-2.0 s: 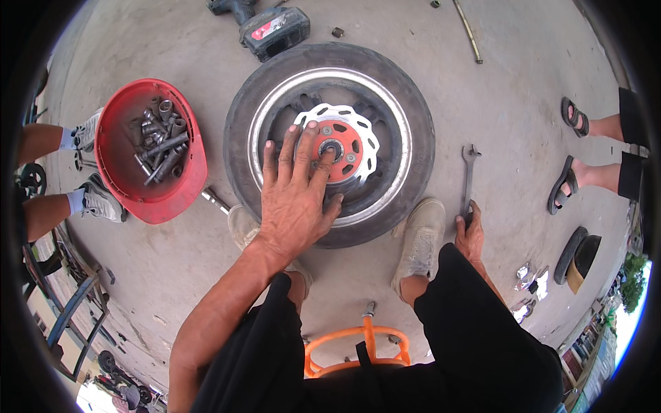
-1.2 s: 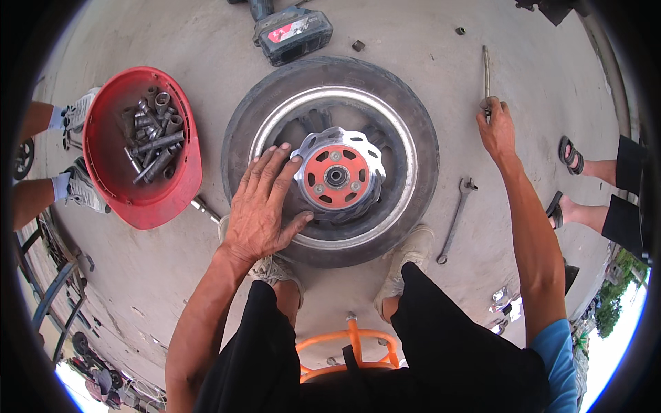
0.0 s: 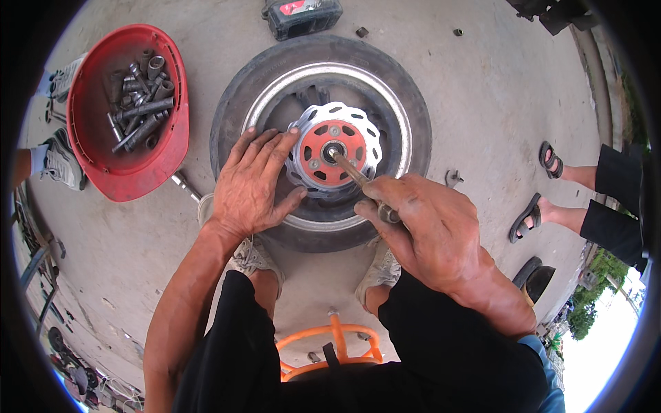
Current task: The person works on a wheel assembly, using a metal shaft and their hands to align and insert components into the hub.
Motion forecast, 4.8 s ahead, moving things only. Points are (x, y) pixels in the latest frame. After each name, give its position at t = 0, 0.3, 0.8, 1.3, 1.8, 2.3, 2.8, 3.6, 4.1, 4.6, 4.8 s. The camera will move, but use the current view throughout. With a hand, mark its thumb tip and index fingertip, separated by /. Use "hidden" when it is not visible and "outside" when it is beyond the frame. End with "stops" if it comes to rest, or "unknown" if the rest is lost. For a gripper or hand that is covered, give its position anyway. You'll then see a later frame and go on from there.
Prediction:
scooter wheel with tire and brake disc: (326, 148) (326, 148) (326, 148) (326, 148) (326, 148) (326, 148) (326, 148) (326, 148) (323, 148) (351, 128) (379, 154)
long metal axle shaft: (360, 180) (351, 181) (363, 174) (358, 178) (344, 180) (340, 184) (347, 171) (455, 84) (444, 120) (499, 110) (523, 106)
right hand: (367, 210)/(373, 186) (365, 209)/(372, 183) (372, 195)/(379, 164) (373, 205)/(374, 178) (370, 195)/(371, 168) (368, 201)/(375, 175) (369, 191)/(369, 160) (518, 120)/(517, 113) (456, 150)/(439, 145) (466, 141)/(452, 125) (503, 136)/(493, 127)

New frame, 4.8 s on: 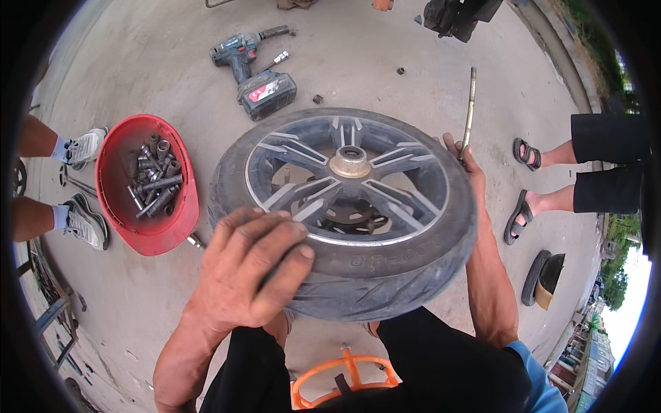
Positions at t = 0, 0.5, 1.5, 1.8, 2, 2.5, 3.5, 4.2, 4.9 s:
scooter wheel with tire and brake disc: (347, 196) (318, 196) stops
long metal axle shaft: (470, 116) (431, 163) (420, 201) stops
combination wrench: (422, 239) (422, 239) (423, 232) (444, 236) (445, 211) (420, 222) (350, 225) (419, 174) (410, 176)
small black seal ring: (438, 198) (438, 198) (438, 198) (438, 198) (449, 167) (430, 186) stops
left hand: (297, 269)/(307, 250) (268, 268)/(289, 260) (303, 237)/(311, 203) (302, 240)/(308, 208) (291, 241)/(297, 216) (295, 243)/(300, 217) (304, 243)/(307, 218) (314, 242)/(320, 206) (318, 242)/(319, 202)
right hand: (465, 149)/(453, 145) (449, 196)/(436, 190) (422, 238)/(433, 231) (440, 241)/(440, 242) (441, 235)/(431, 242) (426, 251)/(411, 243) (389, 254)/(373, 224) (426, 195)/(428, 175) (420, 211)/(427, 208)

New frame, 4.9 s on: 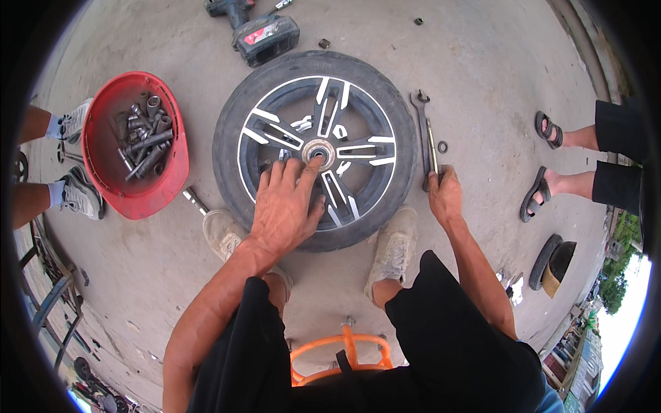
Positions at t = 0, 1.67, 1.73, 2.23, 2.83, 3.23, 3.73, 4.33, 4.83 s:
long metal axle shaft: (433, 153) (233, 194) (229, 194) (238, 193) (307, 180) (323, 178) (326, 177) (315, 175) (312, 180)
left hand: (318, 201)/(318, 158) (295, 205)/(295, 172) (295, 205)/(295, 172) unknown
right hand: (430, 174)/(437, 172) (339, 185)/(340, 165) (338, 184)/(340, 165) (344, 185)/(336, 165) (358, 151)/(357, 118) (360, 142)/(366, 112) (355, 144)/(361, 119) stops

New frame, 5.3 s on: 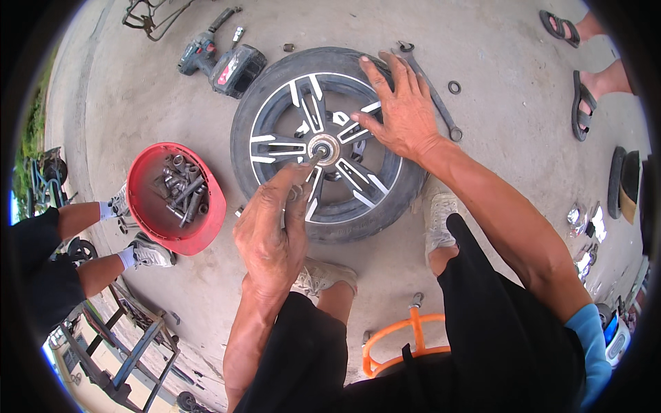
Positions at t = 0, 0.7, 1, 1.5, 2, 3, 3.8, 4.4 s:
left hand: (302, 187)/(296, 172) (300, 190)/(299, 173) (299, 186)/(295, 168) (295, 188)/(293, 170) (287, 190)/(291, 173) (287, 193)/(298, 174) (282, 190)/(290, 172) (289, 189)/(293, 171)
right hand: (357, 115)/(363, 63) (360, 127)/(394, 68) stops

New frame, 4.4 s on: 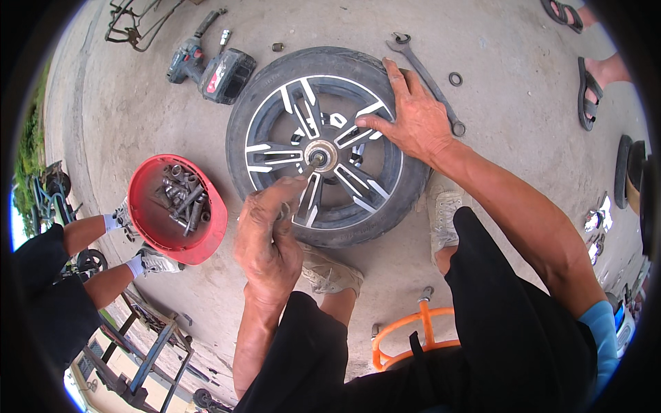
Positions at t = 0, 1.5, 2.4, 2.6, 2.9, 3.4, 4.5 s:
long metal axle shaft: (302, 182) (304, 185) (339, 167) (339, 167) (319, 178) (407, 128) (382, 150)
socket with long bit: hidden hidden hidden hidden (181, 188) (252, 183) (314, 164)
left hand: (284, 201)/(286, 183) (296, 201)/(292, 184) (304, 198)/(284, 174) (193, 179)/(183, 173) (187, 183)/(171, 184) (252, 186)/(233, 166) (311, 175)/(303, 155)
right hand: (355, 125)/(391, 62) (360, 122)/(392, 61) (376, 114)/(401, 56) (378, 123)/(387, 59) (312, 209)/(283, 174) (396, 115)/(392, 117) (387, 162)/(390, 149)

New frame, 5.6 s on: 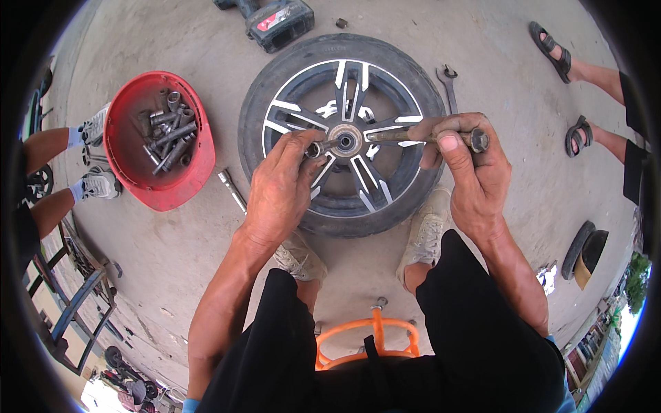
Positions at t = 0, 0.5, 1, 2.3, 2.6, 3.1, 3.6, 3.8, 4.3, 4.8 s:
long metal axle shaft: (418, 135) (424, 143) (428, 149) (360, 154) (354, 164) (339, 155) (331, 159) stops
socket with long bit: (323, 147) (344, 148) (344, 146) (206, 139) (224, 122) stops
left hand: (315, 160)/(318, 135) (334, 159)/(343, 134) (335, 158)/(342, 132) (199, 150)/(196, 130) (207, 151)/(196, 130) (332, 177)/(349, 149) (319, 179)/(328, 154) (316, 176)/(323, 150) stops
right hand: (442, 132)/(437, 132) (447, 142)/(443, 138) (434, 151)/(427, 146) (362, 174)/(350, 160) (354, 181)/(341, 163) (405, 149)/(418, 103) (393, 140)/(435, 94) stops

